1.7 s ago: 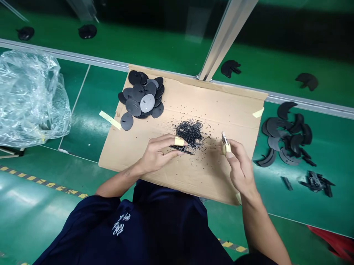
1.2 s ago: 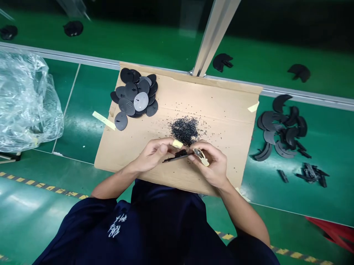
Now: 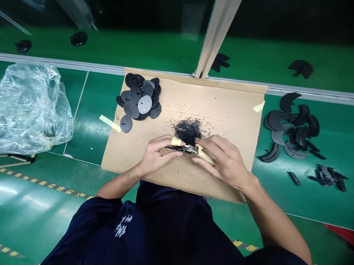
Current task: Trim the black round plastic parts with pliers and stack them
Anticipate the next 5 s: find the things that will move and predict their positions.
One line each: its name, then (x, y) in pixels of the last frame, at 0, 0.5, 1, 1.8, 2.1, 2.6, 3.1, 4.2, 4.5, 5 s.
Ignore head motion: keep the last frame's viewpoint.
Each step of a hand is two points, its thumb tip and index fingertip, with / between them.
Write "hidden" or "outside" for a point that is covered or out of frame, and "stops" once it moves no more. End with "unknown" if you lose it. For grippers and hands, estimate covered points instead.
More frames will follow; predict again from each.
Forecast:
yellow-handled cutting pliers: (199, 152) (200, 149) (201, 151) (207, 147) (213, 150) (215, 151) (205, 149) (230, 138) (236, 142) (238, 142)
black round plastic assembly: (179, 149) (182, 146) (182, 149) (193, 146) (194, 146) (191, 145) (192, 148) (165, 41) (158, 47) (142, 53)
black curved plastic part: (220, 62) (220, 62) (220, 62) (220, 62) (220, 62) (220, 62) (220, 62) (220, 62) (210, 53) (197, 42)
left hand: (184, 154)/(186, 144) (186, 151)/(189, 144) (187, 154)/(190, 144) (181, 143)/(191, 141) (190, 143)/(187, 135) (185, 144)/(192, 139) (187, 149)/(196, 141) (155, 59)/(158, 59) (140, 57)/(148, 55) unknown
right hand: (194, 157)/(193, 144) (197, 152)/(197, 143) (197, 155)/(197, 143) (203, 148)/(208, 140) (200, 146)/(204, 139) (211, 151)/(205, 142) (206, 147)/(202, 140) (224, 138)/(226, 130) (228, 141)/(231, 134) (233, 139)/(233, 133)

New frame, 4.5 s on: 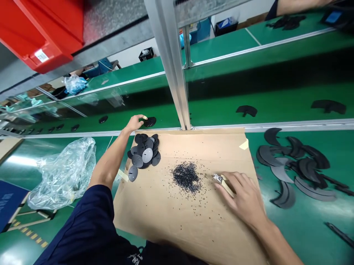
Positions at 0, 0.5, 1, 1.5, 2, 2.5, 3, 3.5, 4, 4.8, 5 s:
yellow-handled cutting pliers: (222, 183) (225, 182) (235, 182) (192, 185) (206, 177) (210, 181) (204, 187) (205, 189) (202, 193) (201, 198) (202, 200)
black round plastic assembly: (149, 121) (138, 127) stops
black curved plastic part: (171, 124) (166, 116) (163, 111) (168, 189) (180, 181) (191, 188) (181, 192) (182, 190) (183, 190) (180, 194) (180, 195)
black plastic disc: (147, 155) (147, 155) (147, 155) (147, 155) (149, 157) (188, 188) (176, 185) (177, 183) (179, 188) (175, 194) (175, 195)
right hand: (217, 182)/(219, 175) (221, 179)/(220, 173) (229, 178)/(225, 173) (176, 184)/(182, 182) (188, 177)/(196, 177) (194, 183)/(194, 177) (187, 184)/(193, 184) (188, 186)/(193, 186) (188, 188)/(189, 186) (190, 192)/(187, 191) (191, 193)/(187, 192)

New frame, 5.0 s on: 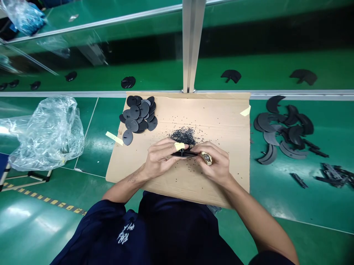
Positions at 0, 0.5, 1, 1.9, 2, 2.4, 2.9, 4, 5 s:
yellow-handled cutting pliers: (206, 158) (208, 157) (207, 161) (203, 161) (201, 156) (207, 153) (194, 151) (198, 149) (199, 151)
black curved plastic part: (186, 154) (184, 155) (185, 165) (182, 157) (180, 155) (175, 149) (177, 150) (186, 148) (180, 151)
black plastic disc: (180, 154) (178, 155) (179, 166) (178, 157) (175, 155) (168, 148) (171, 148) (181, 148) (175, 150)
left hand: (186, 155)/(192, 144) (189, 158)/(193, 146) (186, 161)/(188, 156) (186, 167)/(189, 152) (184, 159)/(186, 149) (174, 148)/(176, 143) (178, 151)/(180, 143) (180, 150)/(185, 144) (178, 151)/(182, 144)
right hand: (195, 152)/(191, 152) (191, 154)/(192, 154) (190, 163)/(190, 157) (189, 158)/(189, 155) (189, 154)/(190, 150) (199, 157)/(200, 144) (189, 155)/(187, 144) (196, 149)/(199, 145) (197, 151)/(195, 143)

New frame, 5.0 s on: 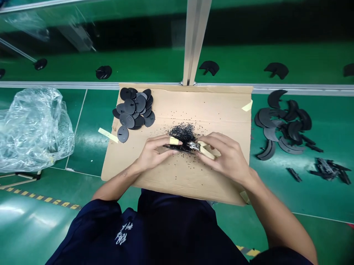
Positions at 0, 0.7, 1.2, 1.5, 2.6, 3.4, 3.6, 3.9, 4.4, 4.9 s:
yellow-handled cutting pliers: (201, 149) (196, 153) (200, 144) (208, 150) (207, 149) (207, 148) (216, 147) (210, 147) (208, 153) (201, 154)
black curved plastic part: (180, 148) (183, 157) (186, 146) (193, 145) (140, 74) stops
black plastic disc: (175, 147) (178, 155) (181, 146) (189, 144) (139, 75) stops
black curved plastic part: (209, 67) (209, 67) (209, 67) (209, 67) hidden (194, 148) (199, 148) (195, 148) (190, 148) (189, 147)
black plastic disc: hidden hidden hidden hidden hidden hidden (158, 116) (181, 147) (181, 149) (182, 150)
left hand: (178, 150)/(183, 142) (178, 153)/(186, 146) (172, 145)/(183, 141) (190, 147)/(200, 143) unknown
right hand: (199, 149)/(196, 141) (196, 150)/(194, 147) (199, 144)/(197, 138) (204, 146)/(200, 144) (211, 145)/(204, 138) (195, 149)/(201, 153) (198, 145)/(205, 150) (194, 147)/(195, 146) (190, 153)/(191, 149) (190, 153)/(189, 151)

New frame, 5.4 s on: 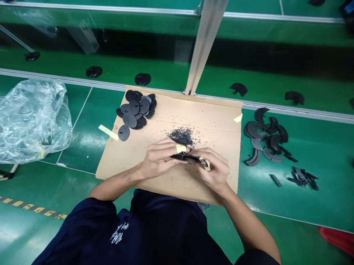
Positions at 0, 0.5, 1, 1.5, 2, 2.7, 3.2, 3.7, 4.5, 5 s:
yellow-handled cutting pliers: (205, 163) (202, 163) (204, 154) (195, 156) (193, 157) (201, 152) (208, 165) (197, 155) (198, 149) (206, 151)
black curved plastic part: (187, 157) (187, 158) (177, 154) (182, 155) (183, 156) (182, 147) (187, 151) (187, 155) (188, 155) (188, 149)
black plastic disc: (180, 156) (180, 158) (171, 154) (177, 155) (178, 157) (177, 146) (182, 150) (181, 154) (182, 155) (184, 149)
left hand: (187, 159)/(193, 149) (186, 161)/(192, 151) (181, 158)/(183, 149) (182, 162)/(186, 151) (181, 161)/(186, 153) (180, 147)/(181, 141) (174, 148)/(187, 145) (181, 156)/(190, 149) (180, 156)/(188, 150) (179, 152)/(187, 145)
right hand: (194, 157)/(188, 155) (190, 159)/(188, 157) (196, 153)/(193, 147) (195, 153)/(190, 149) (200, 152)/(194, 152) (195, 150)/(194, 146) (197, 158)/(192, 156) (202, 151)/(195, 149) (207, 149)/(200, 150) (200, 150)/(198, 145)

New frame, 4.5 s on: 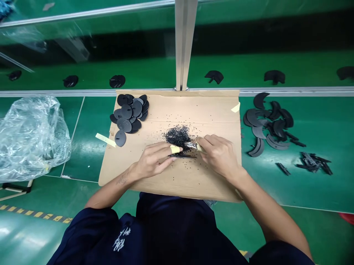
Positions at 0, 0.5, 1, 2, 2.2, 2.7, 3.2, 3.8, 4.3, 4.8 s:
yellow-handled cutting pliers: (196, 146) (203, 147) (202, 148) (198, 149) (208, 146) (209, 145) (210, 137) (204, 139) (203, 141) (202, 142)
black curved plastic part: (183, 155) (184, 148) (170, 116) (140, 79) stops
black plastic disc: (178, 155) (180, 148) (166, 117) (139, 80) stops
black curved plastic part: (214, 76) (214, 76) (214, 76) (216, 73) (230, 73) (190, 146) (187, 140) (181, 143) (185, 144) (182, 146)
black plastic disc: hidden hidden hidden hidden hidden (143, 99) (158, 119) (164, 137) (174, 140) (175, 141)
left hand: (176, 156)/(183, 149) (176, 151)/(182, 144) (165, 113)/(167, 112) (209, 75)/(212, 75) (210, 82)/(215, 85) (151, 112)/(156, 112) (156, 119)/(162, 106) (168, 138)/(164, 125) (175, 140)/(177, 126) (175, 137)/(182, 125)
right hand: (205, 144)/(198, 146) (197, 147)/(194, 142) (203, 144)/(195, 140) (200, 147)/(190, 145) (207, 143)/(199, 134) (196, 142)/(199, 142) (194, 135)/(207, 143) (187, 137)/(199, 144) (187, 139)/(197, 145) (186, 141)/(193, 146)

